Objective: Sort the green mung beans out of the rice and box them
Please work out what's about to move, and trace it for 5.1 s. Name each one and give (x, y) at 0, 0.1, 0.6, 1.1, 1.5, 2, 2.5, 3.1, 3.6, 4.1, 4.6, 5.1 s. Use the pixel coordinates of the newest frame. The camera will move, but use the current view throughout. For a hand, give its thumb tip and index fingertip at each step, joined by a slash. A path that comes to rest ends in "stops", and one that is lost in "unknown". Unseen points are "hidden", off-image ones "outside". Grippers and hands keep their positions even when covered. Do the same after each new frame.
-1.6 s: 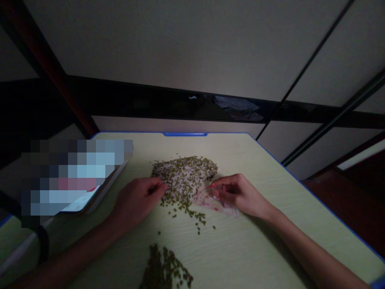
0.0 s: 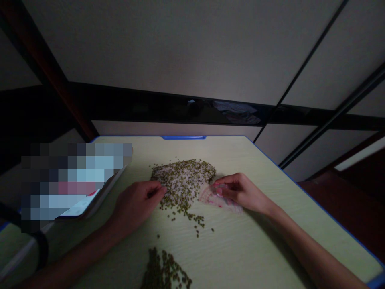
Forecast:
right hand: (215, 191)/(212, 197) (214, 190)/(212, 198) (216, 185)/(212, 187) (215, 189)/(211, 193) (211, 194)/(208, 198) (211, 192)/(208, 198) (210, 193)/(206, 197) (211, 194)/(208, 200) (212, 194)/(209, 199) (213, 190)/(210, 194) stops

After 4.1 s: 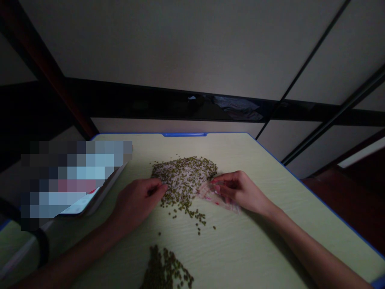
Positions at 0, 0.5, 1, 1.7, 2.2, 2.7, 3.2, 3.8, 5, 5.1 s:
clear pink plastic protractor: (216, 195) (215, 195) (219, 198) (215, 203) (218, 196) (216, 195) (216, 196) (214, 198) (210, 203) (210, 202)
right hand: (214, 187)/(211, 192) (213, 190)/(209, 194) (215, 192)/(210, 192) (210, 195)/(205, 198) (214, 187)/(210, 191) (213, 188)/(209, 193) (213, 191)/(209, 195) (211, 192)/(207, 196) (208, 197)/(200, 198) (208, 195)/(200, 196)

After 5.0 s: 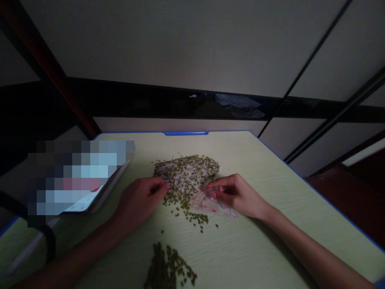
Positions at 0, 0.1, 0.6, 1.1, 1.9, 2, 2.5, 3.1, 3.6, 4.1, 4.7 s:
clear pink plastic protractor: (212, 201) (212, 200) (210, 203) (210, 204) (207, 203) (207, 205) (198, 202) (181, 233) (232, 210) (216, 240) (193, 265)
pile of green mung beans: (167, 267) (167, 267) (167, 267) (167, 267) (167, 267) (167, 267) (167, 267) (170, 273) (172, 272) (172, 272) (170, 276)
right hand: (210, 196)/(202, 196) (210, 194)/(203, 194) (209, 196)/(202, 199) (209, 197)/(202, 199) (204, 195)/(198, 195) (203, 196)/(197, 195) (195, 196)/(190, 198) (182, 224)/(174, 223) (232, 204)/(225, 199) (218, 231)/(215, 226) (197, 253)/(195, 243)

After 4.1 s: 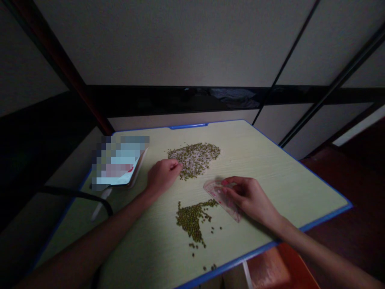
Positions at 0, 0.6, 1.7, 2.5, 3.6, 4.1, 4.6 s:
clear pink plastic protractor: (221, 197) (207, 213) (183, 205) (179, 184) (160, 228) (147, 240) (162, 250)
pile of green mung beans: (192, 220) (192, 221) (191, 227) (190, 228) (191, 230) stops
left hand: (181, 165)/(178, 176) (181, 164)/(178, 175) (181, 164)/(179, 175) (177, 159)/(176, 170) (173, 156)/(173, 164) stops
right hand: (222, 190)/(219, 190) (209, 204)/(206, 201) (181, 197)/(175, 198) (180, 179)/(177, 182) (157, 216)/(150, 217) (143, 229)/(134, 231) (157, 238)/(148, 243)

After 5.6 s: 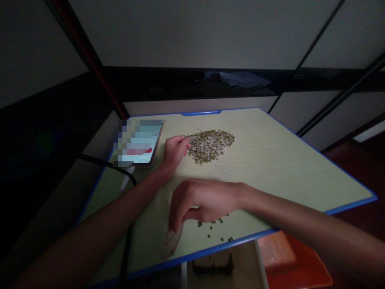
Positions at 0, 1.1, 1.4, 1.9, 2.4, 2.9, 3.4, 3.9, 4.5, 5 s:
clear pink plastic protractor: (172, 239) (219, 214) (230, 192) (235, 135) (229, 153) (225, 162) (228, 159) (223, 158) stops
right hand: (178, 224)/(172, 241) (231, 209)/(230, 231) (243, 189)/(238, 198) (237, 129)/(236, 128) (232, 148)/(227, 149) (225, 157)/(219, 157) (228, 155)/(223, 154) (226, 154)/(219, 153) stops

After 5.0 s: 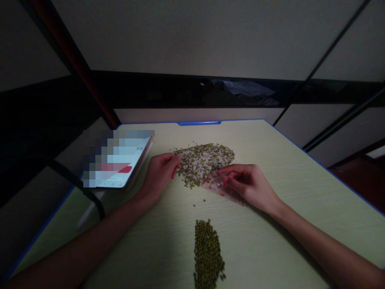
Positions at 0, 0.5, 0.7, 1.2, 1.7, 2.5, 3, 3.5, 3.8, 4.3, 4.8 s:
clear pink plastic protractor: (221, 186) (224, 181) (224, 181) (221, 185) (219, 183) (213, 182) (211, 184) (212, 181) (208, 175) (209, 178) (209, 182)
right hand: (224, 182)/(215, 178) (229, 179)/(219, 175) (229, 179)/(218, 175) (226, 180)/(215, 177) (221, 178)/(212, 176) (217, 178)/(207, 175) (217, 180)/(206, 178) (219, 178)/(209, 176) (216, 172)/(206, 170) (214, 174)/(204, 173) (214, 177)/(203, 176)

